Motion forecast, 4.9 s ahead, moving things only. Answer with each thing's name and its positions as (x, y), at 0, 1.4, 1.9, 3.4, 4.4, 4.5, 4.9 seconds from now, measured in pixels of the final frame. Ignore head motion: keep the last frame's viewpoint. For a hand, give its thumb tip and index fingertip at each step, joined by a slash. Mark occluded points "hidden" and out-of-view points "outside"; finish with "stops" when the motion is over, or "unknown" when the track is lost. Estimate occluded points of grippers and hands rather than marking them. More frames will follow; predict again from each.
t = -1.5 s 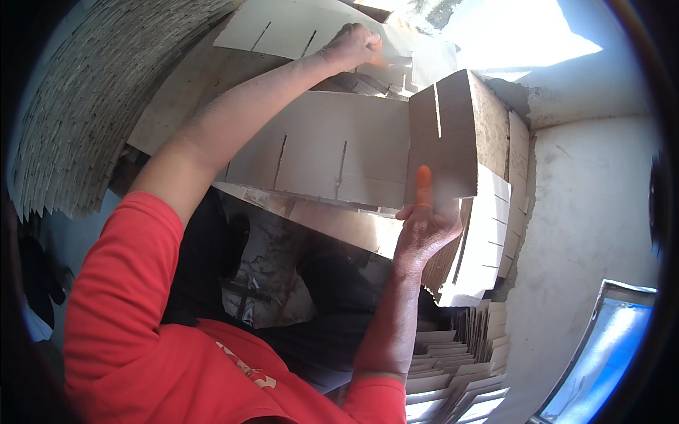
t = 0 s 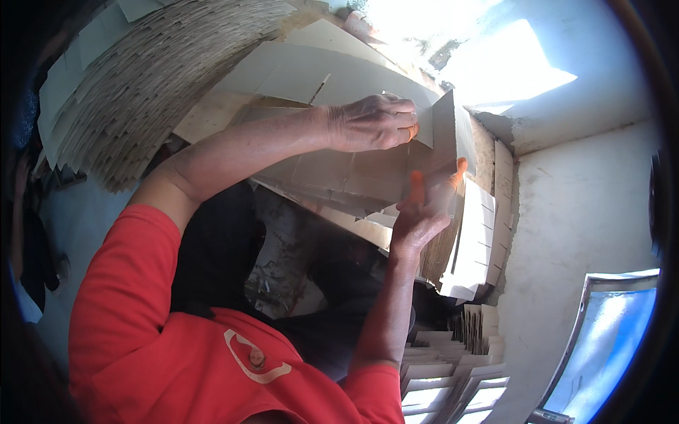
bunch of long slotted cardboard strips: (329, 164) (342, 161) (331, 160) (305, 158) (295, 146) (294, 145) (304, 144)
short slotted cardboard divider: (442, 143) (411, 193) (406, 189) (390, 239) (396, 240) (393, 238) (402, 167)
short slotted cardboard divider: hidden (473, 232) (475, 223) (417, 155) (388, 155) (383, 154) (360, 159)
left hand: (395, 136)/(409, 131) (346, 171)/(364, 139) (313, 171)/(324, 156) (313, 142)/(314, 141) (310, 98)/(310, 91) (312, 99)/(310, 91) (321, 95)/(325, 87)
right hand: (422, 184)/(468, 161) (442, 251)/(455, 256) (463, 253)/(467, 258) (435, 210)/(470, 172) (415, 201)/(439, 156) (403, 198)/(424, 151) (366, 212)/(381, 158)

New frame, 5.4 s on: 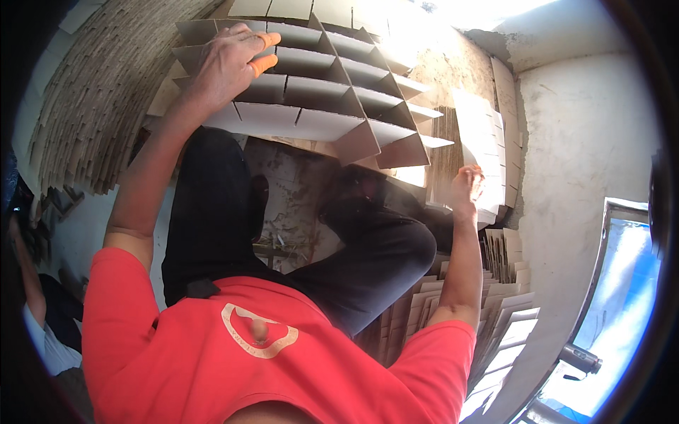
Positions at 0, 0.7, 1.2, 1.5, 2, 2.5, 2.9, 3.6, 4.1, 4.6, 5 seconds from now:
bunch of long slotted cardboard strips: (302, 83) (275, 83) (246, 78) (244, 79) (266, 74) (277, 77) (262, 76) (256, 80) (252, 86) (235, 97) (174, 105)
short slotted cardboard divider: (401, 104) (390, 157) (390, 155) (392, 154) (371, 168) (393, 149) (394, 157) (387, 160) (386, 167) (364, 190) (334, 219)
short slotted cardboard divider: (348, 90) (342, 86) (348, 150) (349, 149) (338, 154) (360, 129) (358, 134) (352, 139) (349, 146) (322, 167) (301, 195)
short slotted cardboard divider: (477, 143) (435, 49) (325, 50) (309, 52) (322, 119) (320, 111) (312, 113) (305, 117) (304, 121) (282, 146) (255, 184)
short slotted cardboard divider: hidden hidden hidden hidden hidden hidden hidden hidden hidden outside (211, 44)
left hand: (270, 57)/(276, 36) (261, 116)/(265, 85) (264, 116)/(264, 111) (268, 114)/(265, 114) (281, 109)/(272, 110) (270, 116)/(267, 82) (246, 121)/(239, 90) (242, 125)/(235, 99) (239, 127)/(229, 94) (250, 119)/(233, 73) (211, 97)/(216, 85)
right hand: (458, 170)/(471, 170) (500, 90)/(513, 59) (383, 66)/(384, 28) (353, 57)/(348, 23) (334, 127)/(323, 71) (331, 139)/(341, 112) (293, 151)/(300, 127) (302, 158)/(308, 141) (326, 140)/(335, 126) (467, 71)/(487, 77) (282, 127)/(336, 25)

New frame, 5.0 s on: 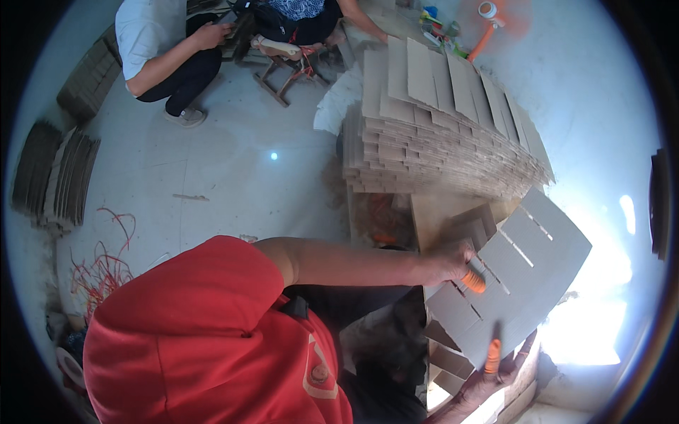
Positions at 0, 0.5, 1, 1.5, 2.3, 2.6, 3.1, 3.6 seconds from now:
bunch of long slotted cardboard strips: (467, 260) (472, 269) (466, 263) (465, 265) (474, 291) (475, 290) (458, 289) (455, 306)
short slotted cardboard divider: (449, 383) (465, 376) (457, 373) (456, 373) (460, 379) (461, 381) hidden hidden
short slotted cardboard divider: (451, 361) (459, 354) (457, 354) (455, 355) (443, 349) (466, 363) hidden hidden
short slotted cardboard divider: (440, 334) (449, 327) (450, 330) (451, 331) (444, 328) (467, 335) hidden hidden
short slotted cardboard divider: (511, 278) (524, 294) (509, 278) (495, 270) (459, 295) (466, 298) hidden hidden
left hand: (484, 289)/(487, 285) (459, 263)/(471, 249) (450, 268)/(453, 267) (451, 269)/(455, 269) (452, 273)/(453, 273) (467, 279)/(499, 262) (466, 276)/(473, 266) (450, 292)/(456, 290)
right hand: (496, 343)/(533, 326) (518, 347)/(548, 329) (507, 319)/(537, 301) (498, 309)/(523, 285) (463, 296)/(483, 278) (513, 314)/(519, 321) (468, 320)/(469, 315) (453, 333)/(474, 315)

